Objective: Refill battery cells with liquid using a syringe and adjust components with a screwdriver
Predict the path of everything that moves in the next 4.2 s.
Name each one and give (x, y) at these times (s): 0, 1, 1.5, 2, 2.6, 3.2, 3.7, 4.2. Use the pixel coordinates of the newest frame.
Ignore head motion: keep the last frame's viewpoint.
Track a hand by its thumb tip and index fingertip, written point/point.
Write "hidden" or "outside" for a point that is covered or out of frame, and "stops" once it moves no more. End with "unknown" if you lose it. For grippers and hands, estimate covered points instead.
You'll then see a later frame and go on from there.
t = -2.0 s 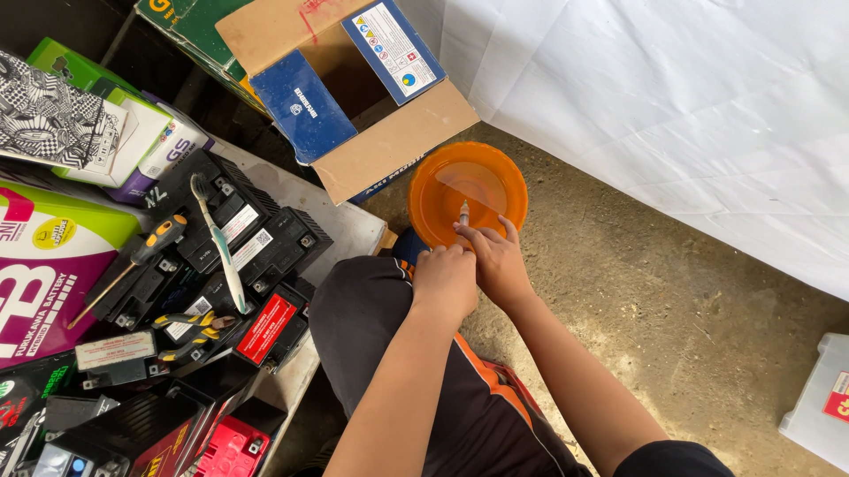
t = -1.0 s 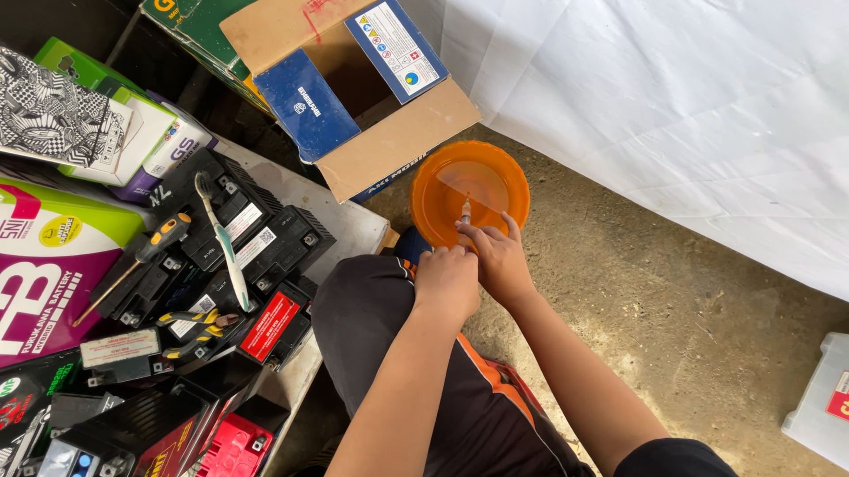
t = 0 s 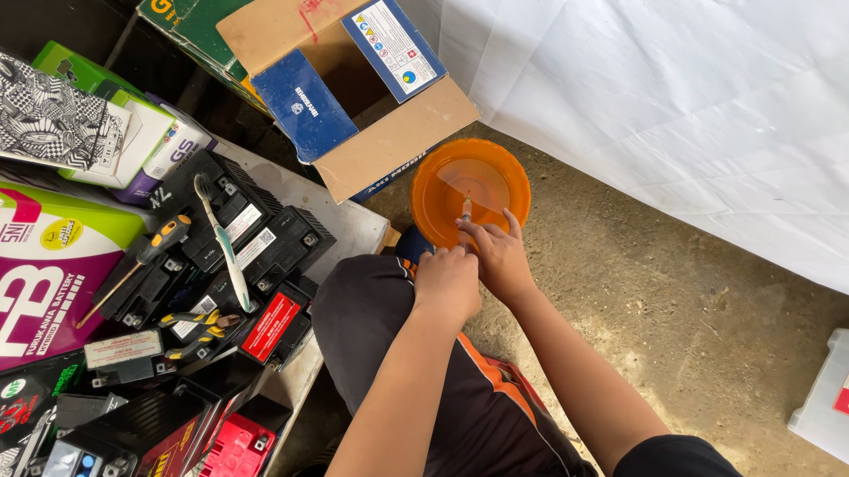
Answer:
right hand: (466, 239)/(460, 224) (469, 239)/(474, 239) stops

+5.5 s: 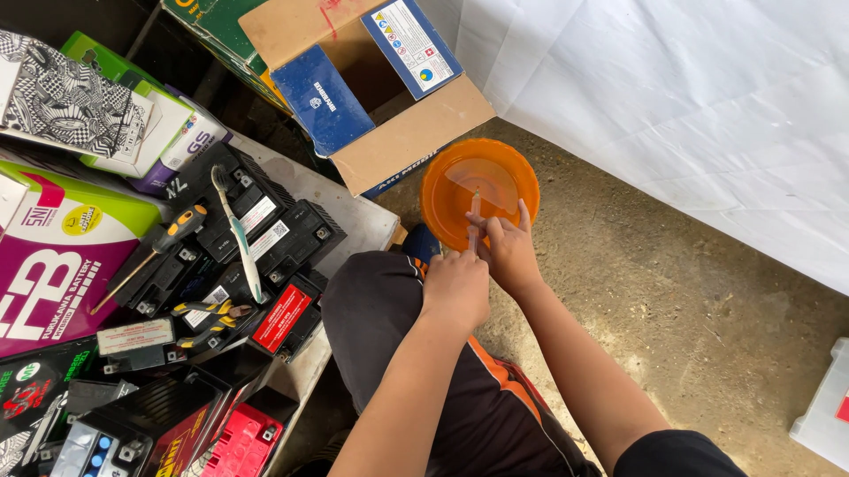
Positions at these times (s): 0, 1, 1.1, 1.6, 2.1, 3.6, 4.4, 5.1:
clear plastic syringe with needle: (474, 238) (474, 239) (474, 239) (474, 240) (483, 240) (299, 330) outside outside
left hand: (467, 286)/(472, 282) (469, 287)/(473, 284) (469, 288)/(474, 283) (470, 289)/(475, 281) (485, 292)/(485, 280) (269, 411)/(247, 401) outside outside
right hand: (477, 231)/(488, 240) (475, 230)/(487, 238) (476, 231)/(486, 238) (476, 230)/(487, 239) (481, 231)/(482, 224) (315, 334)/(294, 277) outside/(125, 300) outside

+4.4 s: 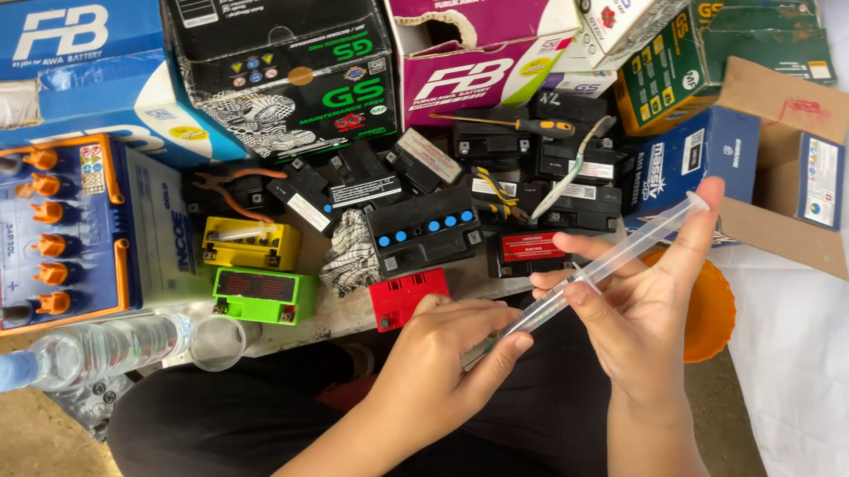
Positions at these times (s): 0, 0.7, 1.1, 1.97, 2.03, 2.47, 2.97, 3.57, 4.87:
clear plastic syringe with needle: (581, 280) (547, 108) (556, 117) stops
left hand: (525, 345)/(518, 330) (402, 297)/(360, 193) (420, 288)/(388, 203) stops
right hand: (571, 293)/(709, 198) (520, 106)/outside (527, 118)/(679, 16) (531, 123)/(677, 26) (531, 123)/(676, 25) (529, 124)/(671, 23) (531, 128)/(672, 27) (530, 126)/(669, 21) (531, 128)/(662, 24)

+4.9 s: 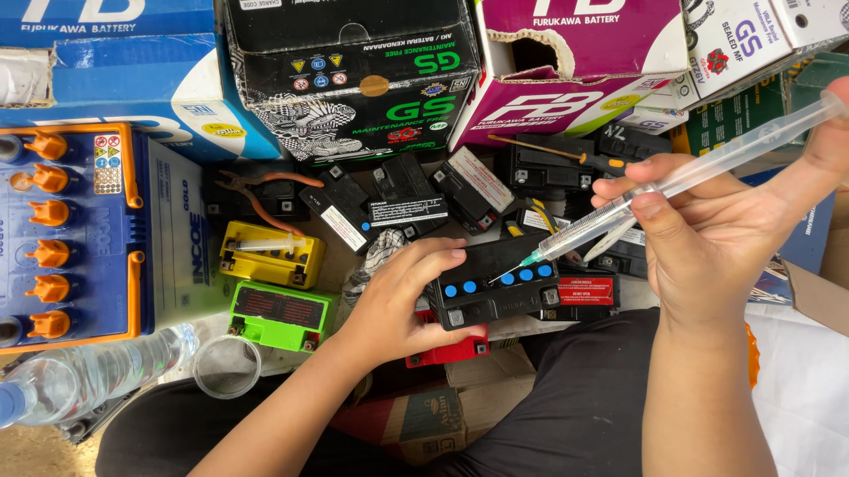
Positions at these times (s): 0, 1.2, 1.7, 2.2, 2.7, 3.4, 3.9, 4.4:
right hand: (637, 192)/(825, 107) (636, 193)/(823, 109) (635, 195)/(815, 109) (635, 195)/(814, 110) (633, 199)/(812, 112) (635, 199)/(808, 116) stops

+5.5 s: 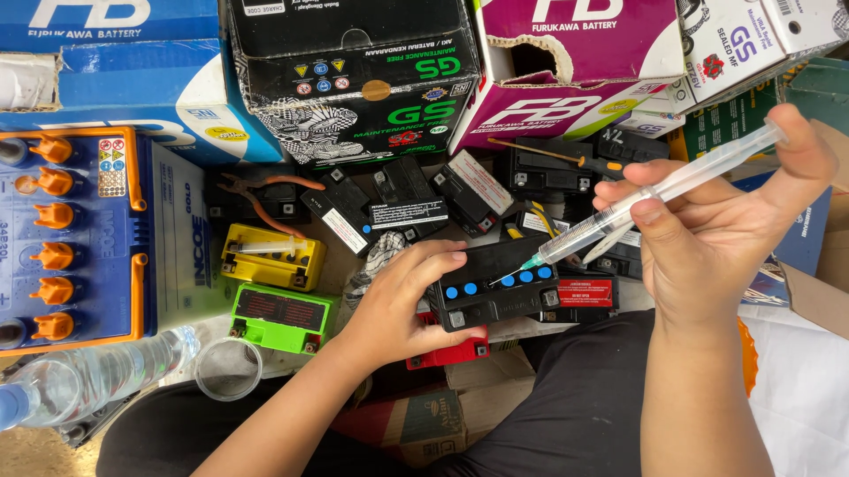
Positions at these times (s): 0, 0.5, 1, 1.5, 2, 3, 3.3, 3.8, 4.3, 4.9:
clear plastic syringe with needle: (639, 201) (635, 202) (632, 202) (629, 203) (627, 203) (621, 205) stops
right hand: (636, 202)/(780, 126) (633, 200)/(771, 125) (632, 200)/(763, 128) (633, 198)/(757, 128) (631, 197)/(754, 129) (631, 197)/(743, 135) (631, 198)/(742, 137) stops

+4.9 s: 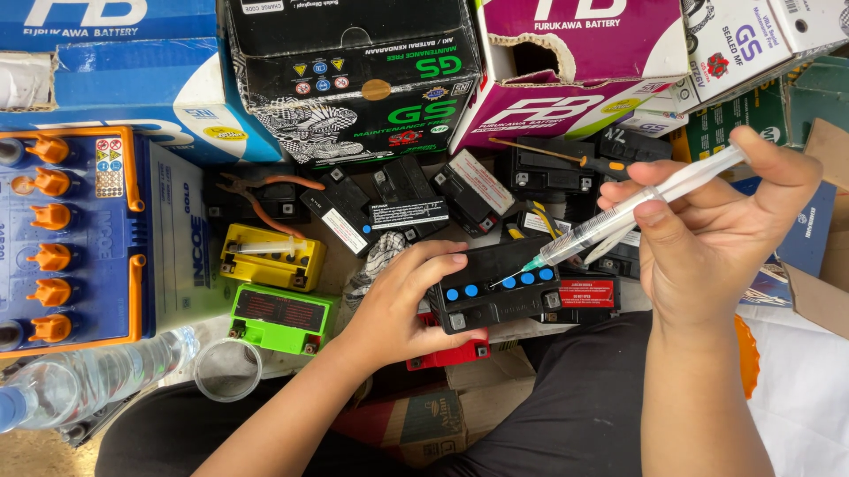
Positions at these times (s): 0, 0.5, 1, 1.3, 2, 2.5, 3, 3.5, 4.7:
right hand: (639, 202)/(748, 144) (639, 202)/(747, 147) (640, 204)/(747, 150) (641, 206)/(745, 152) (644, 208)/(744, 154) (643, 209)/(741, 156) (644, 211)/(740, 158) (646, 212)/(739, 161) (650, 211)/(736, 164)

